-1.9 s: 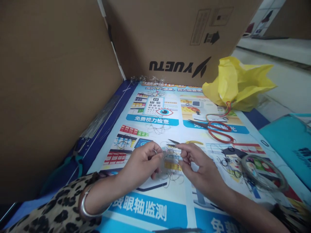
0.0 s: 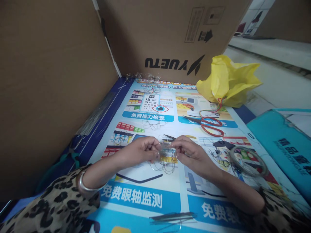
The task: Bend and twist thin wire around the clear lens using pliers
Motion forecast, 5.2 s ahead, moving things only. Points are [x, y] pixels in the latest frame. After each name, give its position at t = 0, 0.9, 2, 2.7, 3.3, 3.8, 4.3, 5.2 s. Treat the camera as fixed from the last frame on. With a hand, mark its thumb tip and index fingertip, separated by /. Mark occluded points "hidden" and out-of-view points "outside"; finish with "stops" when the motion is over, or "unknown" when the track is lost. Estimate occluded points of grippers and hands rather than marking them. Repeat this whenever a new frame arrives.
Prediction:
round silver wire frame: [167, 150] [165, 143] [165, 136] [166, 137] [165, 137] [167, 135] [170, 129] [169, 107]
left hand: [159, 155]/[161, 152] [162, 136]/[166, 138] [155, 138]/[155, 135] [161, 146]/[160, 139] [159, 145]/[155, 138] [158, 144]/[157, 137] [157, 141]/[156, 136] [158, 144]/[160, 139]
right hand: [177, 152]/[169, 148] [173, 139]/[173, 142] [176, 134]/[176, 137] [173, 141]/[174, 143] [173, 141]/[174, 143] [173, 140]/[176, 143] [177, 129]/[181, 132] [174, 106]/[175, 105]

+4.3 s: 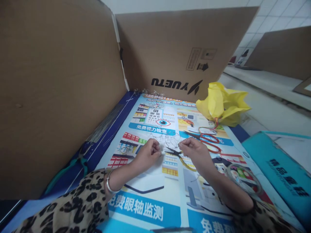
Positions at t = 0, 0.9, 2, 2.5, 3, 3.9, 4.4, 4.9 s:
round silver wire frame: [172, 142] [170, 122] [169, 118] stops
left hand: [160, 153]/[159, 148] [160, 156]/[162, 151] [161, 158]/[163, 159] [158, 156]/[162, 157] [160, 155]/[163, 156] [141, 136]/[142, 133] [142, 138]/[143, 134] [144, 140]/[146, 137]
right hand: [179, 144]/[182, 146] [175, 121]/[176, 121] [160, 143]/[161, 138] unknown

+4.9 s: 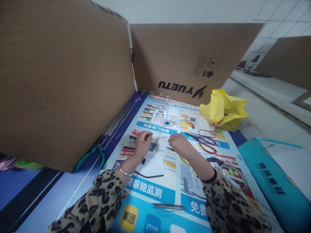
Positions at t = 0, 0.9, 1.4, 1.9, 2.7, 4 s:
looped silver wire frame: [163, 138] [167, 159] [167, 157] [167, 158] [167, 162] [162, 154]
left hand: [150, 137]/[152, 134] [149, 133]/[149, 133] [162, 149]/[161, 148] [160, 148]/[161, 149] [173, 172]/[175, 160] [142, 141]/[141, 138]
right hand: [173, 144]/[172, 145] [174, 152]/[176, 154] [175, 152]/[177, 152] [175, 155]/[175, 155] [180, 153]/[177, 148] [181, 149]/[181, 144]

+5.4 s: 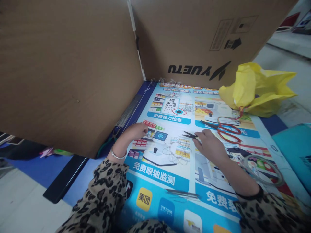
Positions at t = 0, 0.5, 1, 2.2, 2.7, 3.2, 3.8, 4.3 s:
left hand: [144, 134]/[146, 135] [154, 134]/[155, 137] [153, 133]/[152, 135] [151, 133]/[154, 134] [151, 132]/[152, 133] [151, 132]/[154, 132] [150, 137]/[154, 134] [159, 134]/[164, 135]

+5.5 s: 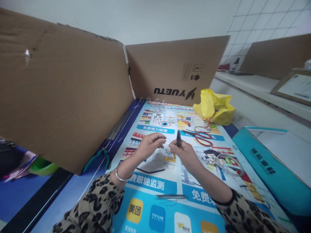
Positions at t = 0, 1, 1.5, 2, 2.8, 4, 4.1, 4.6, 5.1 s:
yellow-handled pliers: [179, 142] [178, 144] [180, 143] [185, 141] [169, 153] [170, 152] [170, 151] [171, 150] [172, 153]
left hand: [165, 141]/[166, 140] [171, 143]/[173, 145] [166, 139]/[169, 141] [163, 135]/[165, 139] [162, 135]/[162, 136] [164, 139]/[166, 139] [164, 139]/[166, 139] [165, 139]/[163, 138] [164, 140]/[162, 140]
right hand: [170, 145]/[171, 148] [172, 145]/[172, 147] [175, 140]/[172, 145] [184, 134]/[179, 139] [174, 148]/[163, 157] [171, 149]/[167, 159] [170, 149]/[168, 160] [171, 150]/[169, 161] [172, 153]/[168, 163]

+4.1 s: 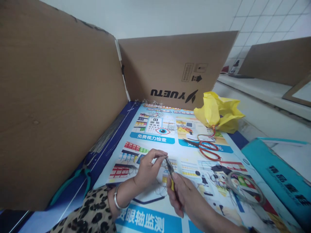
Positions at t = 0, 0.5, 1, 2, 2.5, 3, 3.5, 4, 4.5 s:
yellow-handled pliers: [172, 173] [172, 172] [173, 176] [172, 176] [172, 174] [173, 174] [173, 177] [178, 172] [177, 172]
small thin wire piece: [167, 157] [167, 157] [168, 158] [167, 159] [167, 160] [166, 161] [165, 164] [169, 157] [166, 158]
left hand: [163, 156]/[165, 156] [164, 156]/[162, 155] [163, 157]/[161, 157] [163, 162]/[167, 161] [163, 162]/[166, 159] [165, 160]/[163, 159] [168, 162]/[162, 159] [165, 154]/[169, 155] [162, 152]/[165, 158]
right hand: [171, 171]/[168, 185] [172, 172]/[170, 188] [173, 177]/[169, 190] [174, 175]/[169, 191] [172, 176]/[173, 193] [173, 179]/[175, 192] [172, 182]/[178, 194] [177, 176]/[179, 191] [177, 175]/[176, 190]

